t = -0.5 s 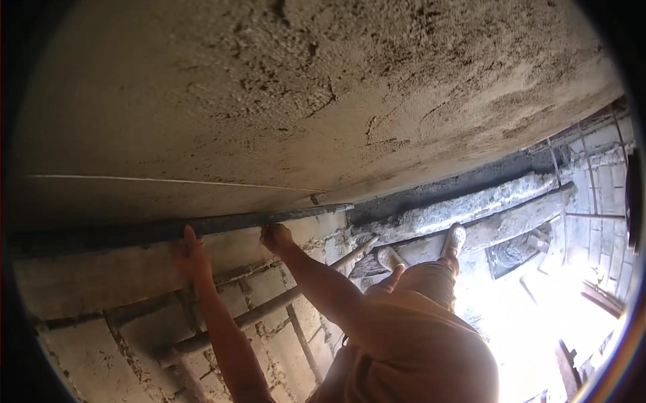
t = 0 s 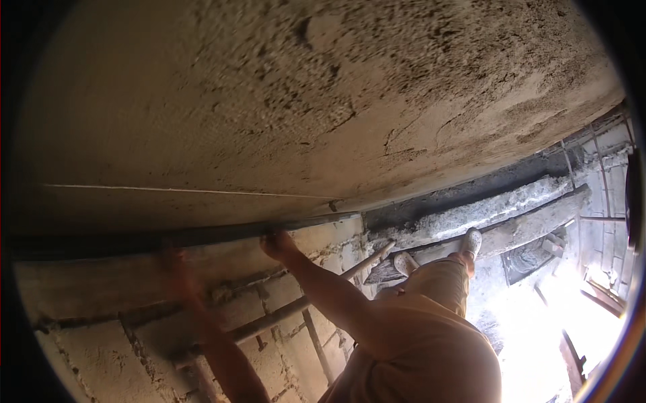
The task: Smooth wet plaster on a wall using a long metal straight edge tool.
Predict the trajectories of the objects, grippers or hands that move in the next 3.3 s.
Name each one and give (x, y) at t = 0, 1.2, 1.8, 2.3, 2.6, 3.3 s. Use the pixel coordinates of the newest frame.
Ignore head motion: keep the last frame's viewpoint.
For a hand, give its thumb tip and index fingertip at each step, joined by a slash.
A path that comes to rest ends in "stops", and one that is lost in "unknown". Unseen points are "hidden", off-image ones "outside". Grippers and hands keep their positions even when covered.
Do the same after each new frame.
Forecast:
long metal straight edge: (214, 235) (277, 210) (255, 216) (242, 213) (221, 218) (266, 204)
left hand: (172, 248)/(162, 243) (266, 209)/(265, 225) (192, 221)/(184, 218) (183, 226)/(176, 224) (145, 231)/(131, 219) (179, 216)/(176, 220)
right hand: (275, 224)/(270, 223) (334, 205)/(330, 207) (319, 213)/(316, 214) (316, 216)/(324, 207) (286, 223)/(291, 215) (348, 206)/(343, 207)

